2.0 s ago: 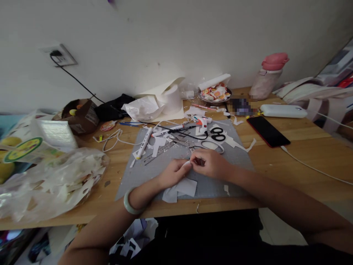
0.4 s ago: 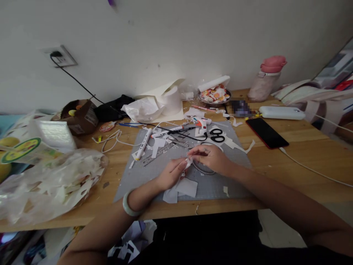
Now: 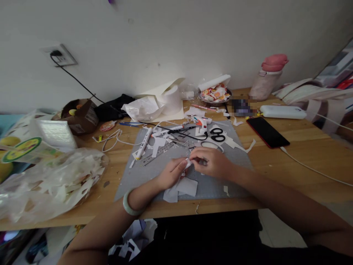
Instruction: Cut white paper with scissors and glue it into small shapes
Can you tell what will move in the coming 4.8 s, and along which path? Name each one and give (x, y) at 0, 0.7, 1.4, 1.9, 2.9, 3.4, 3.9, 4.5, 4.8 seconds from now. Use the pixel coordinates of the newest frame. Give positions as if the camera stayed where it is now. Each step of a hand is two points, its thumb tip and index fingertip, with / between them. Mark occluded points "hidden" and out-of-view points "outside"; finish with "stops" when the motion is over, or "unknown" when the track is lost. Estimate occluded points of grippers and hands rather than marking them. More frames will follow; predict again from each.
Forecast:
right hand: (193, 162)/(189, 163) (197, 160)/(197, 163) (191, 163)/(188, 164) (194, 165)/(194, 167) (193, 164)/(191, 165) (193, 161)/(189, 160) (194, 164)/(195, 167) (193, 165)/(189, 164) (194, 164)/(194, 167)

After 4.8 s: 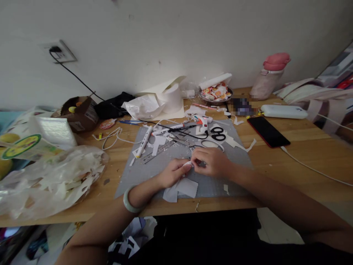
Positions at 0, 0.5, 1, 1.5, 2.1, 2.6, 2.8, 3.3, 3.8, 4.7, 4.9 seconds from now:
folded white paper cutout: (182, 182) (183, 183) (181, 179) (178, 164) (178, 166) (178, 174) stops
left hand: (193, 164)/(185, 175) (192, 165)/(184, 177) (187, 160)/(180, 171) (174, 160)/(176, 160) (178, 160)/(180, 162) (185, 163)/(184, 165) (186, 161)/(185, 165) stops
right hand: (194, 163)/(195, 166) (199, 152)/(197, 153) (199, 154)/(198, 156) (194, 152)/(194, 154) (192, 158)/(191, 159) (192, 162)/(189, 162) (192, 163)/(190, 164) (193, 162)/(189, 163) (192, 163)/(190, 163) (192, 163)/(192, 163) (194, 159)/(191, 160)

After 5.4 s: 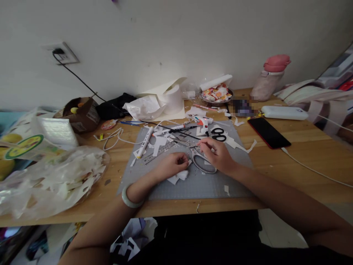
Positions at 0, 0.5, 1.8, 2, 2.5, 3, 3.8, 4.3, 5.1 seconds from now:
right hand: (200, 145)/(196, 147) (192, 162)/(190, 162) (192, 163)/(191, 162) (193, 162)/(191, 161) (191, 162)/(190, 161) (192, 161)/(192, 162) (194, 162)/(190, 161) (194, 164)/(190, 166) (195, 162)/(192, 162)

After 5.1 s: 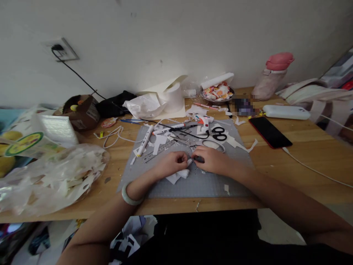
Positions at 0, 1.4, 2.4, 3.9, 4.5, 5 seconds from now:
folded white paper cutout: (180, 174) (179, 174) (179, 174) (181, 178) (179, 182) (178, 179)
left hand: (185, 164)/(183, 166) (187, 164)/(184, 166) (187, 165)/(184, 166) (193, 163)/(191, 159) (192, 160)/(192, 168) (189, 156)/(189, 164)
right hand: (195, 161)/(192, 160) (194, 162)/(189, 163) (195, 164)/(190, 167) (186, 159)/(189, 160) (191, 155)/(194, 164) (190, 151)/(190, 159)

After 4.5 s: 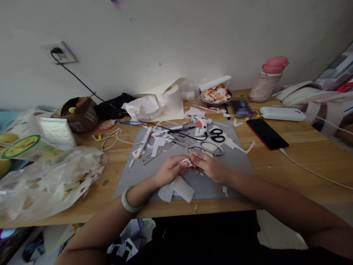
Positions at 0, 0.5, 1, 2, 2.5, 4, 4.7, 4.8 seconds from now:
left hand: (190, 162)/(190, 170) (187, 158)/(188, 166) (186, 157)/(185, 167) (192, 165)/(190, 172) (189, 165)/(186, 171) (190, 171)/(184, 180) stops
right hand: (190, 157)/(193, 165) (189, 153)/(189, 160) (187, 160)/(184, 151) (188, 161)/(196, 166) (188, 161)/(191, 160) (191, 160)/(193, 167) stops

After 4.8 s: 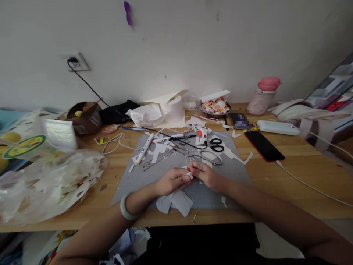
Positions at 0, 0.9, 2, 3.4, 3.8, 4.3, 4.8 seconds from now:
left hand: (192, 176)/(185, 187) (188, 173)/(186, 183) (191, 174)/(186, 182) (190, 173)/(188, 184) (190, 172)/(188, 183) (188, 171)/(191, 181) (188, 172)/(191, 182)

